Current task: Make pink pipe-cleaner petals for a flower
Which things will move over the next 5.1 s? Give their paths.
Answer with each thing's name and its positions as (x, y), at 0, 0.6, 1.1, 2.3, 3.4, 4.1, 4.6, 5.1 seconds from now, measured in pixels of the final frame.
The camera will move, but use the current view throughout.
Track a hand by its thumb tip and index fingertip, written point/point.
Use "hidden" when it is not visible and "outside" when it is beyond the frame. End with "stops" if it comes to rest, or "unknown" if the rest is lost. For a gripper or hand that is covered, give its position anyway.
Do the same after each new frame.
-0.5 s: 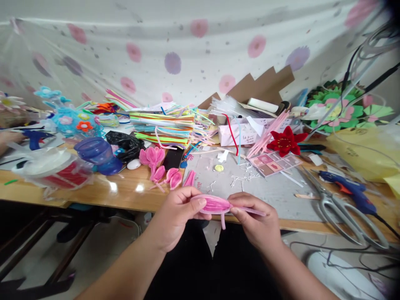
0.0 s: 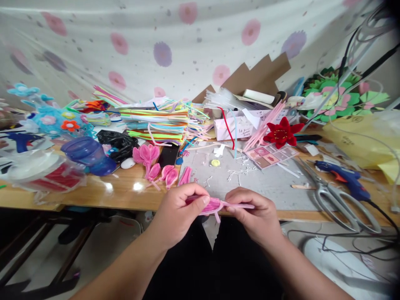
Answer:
pink pipe-cleaner petal: (213, 205) (216, 207) (214, 206) (208, 223) (209, 224) (215, 220) stops
left hand: (212, 197)/(212, 206) (222, 202)/(218, 210) (217, 203)/(216, 203) (217, 204)/(212, 212) (223, 210)/(215, 210) (229, 219)/(217, 211) (228, 225)/(218, 220) (225, 224)/(219, 219)
right hand: (227, 208)/(227, 207) (229, 201)/(228, 208) (223, 207)/(223, 210) (221, 210)/(218, 209) (232, 213)/(223, 226) (229, 216)/(219, 209) (225, 216)/(222, 215) (228, 214)/(220, 222)

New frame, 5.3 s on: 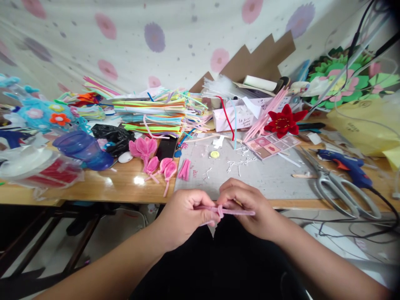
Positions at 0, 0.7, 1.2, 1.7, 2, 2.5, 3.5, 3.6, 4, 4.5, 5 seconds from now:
pink pipe-cleaner petal: (212, 212) (212, 214) (204, 199) (203, 204) (208, 213) (198, 202) (206, 197) (207, 201) (207, 199) (203, 180) (205, 185)
left hand: (222, 215)/(219, 216) (221, 223)/(216, 222) (209, 195)/(207, 205) (215, 206)/(214, 213) (217, 216)/(214, 223) (203, 197)/(204, 208) (212, 194)/(210, 202) (214, 195)/(211, 204) (214, 200)/(215, 208) (203, 174)/(202, 171) (209, 178)/(209, 183)
right hand: (226, 204)/(220, 212) (220, 211)/(227, 212) (219, 208)/(209, 210) (211, 203)/(216, 209) (209, 200)/(219, 203) (209, 202)/(209, 207) (216, 201)/(210, 204) (219, 204)/(212, 206) (218, 198)/(219, 203) (215, 187)/(218, 191) (215, 194)/(216, 202)

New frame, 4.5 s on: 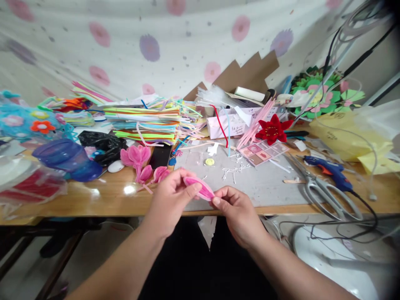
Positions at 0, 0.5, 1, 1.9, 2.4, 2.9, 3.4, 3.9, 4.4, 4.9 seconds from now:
pink pipe-cleaner petal: (200, 188) (203, 194) (210, 194) (220, 196) (218, 200) (217, 187) (225, 195) (229, 199) (226, 205) (224, 203)
left hand: (201, 182)/(199, 179) (206, 187)/(206, 192) (206, 181)/(207, 191) (212, 188)/(212, 202) (212, 187)/(209, 198) (223, 194)/(226, 195) (226, 206)/(229, 221) (225, 212)/(225, 232) (225, 212)/(225, 232) (219, 207)/(223, 226)
right hand: (213, 196)/(215, 199) (213, 203)/(214, 211) (219, 194)/(222, 210) (230, 195)/(229, 214) (226, 197)/(226, 217) (225, 195)/(223, 213) (223, 183)/(221, 198) (218, 196)/(224, 212) (223, 193)/(227, 208) (230, 196)/(228, 217)

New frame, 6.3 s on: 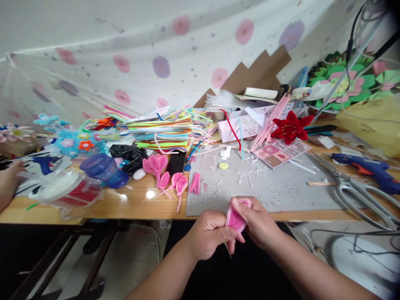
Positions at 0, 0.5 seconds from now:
pink pipe-cleaner petal: (237, 217) (217, 215)
left hand: (237, 230)/(246, 245) (216, 231)/(223, 244)
right hand: (231, 198)/(237, 225) (232, 194)/(222, 210)

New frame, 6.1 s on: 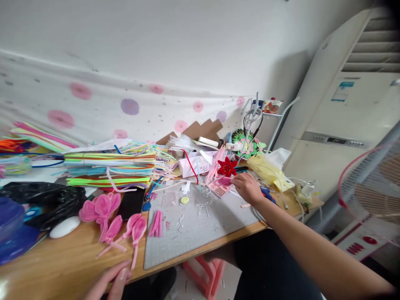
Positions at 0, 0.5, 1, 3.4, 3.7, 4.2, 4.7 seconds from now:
pink pipe-cleaner petal: (225, 181) (223, 178) (221, 180) (223, 179) (215, 197) (208, 177) (219, 182)
right hand: (233, 183)/(232, 182) (225, 187)/(225, 184) (228, 183)/(225, 185) (228, 179)/(230, 187) (221, 197)/(222, 202) (214, 177)/(214, 186) (227, 187)/(216, 175)

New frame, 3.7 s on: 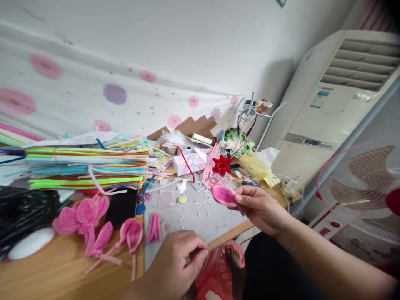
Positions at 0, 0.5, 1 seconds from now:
pink pipe-cleaner petal: (224, 196) (211, 175) (218, 180)
left hand: (202, 246)/(206, 256) (216, 184)/(213, 181) (216, 179)/(219, 188)
right hand: (232, 195)/(232, 200) (218, 174)/(216, 184) (225, 185)/(215, 173)

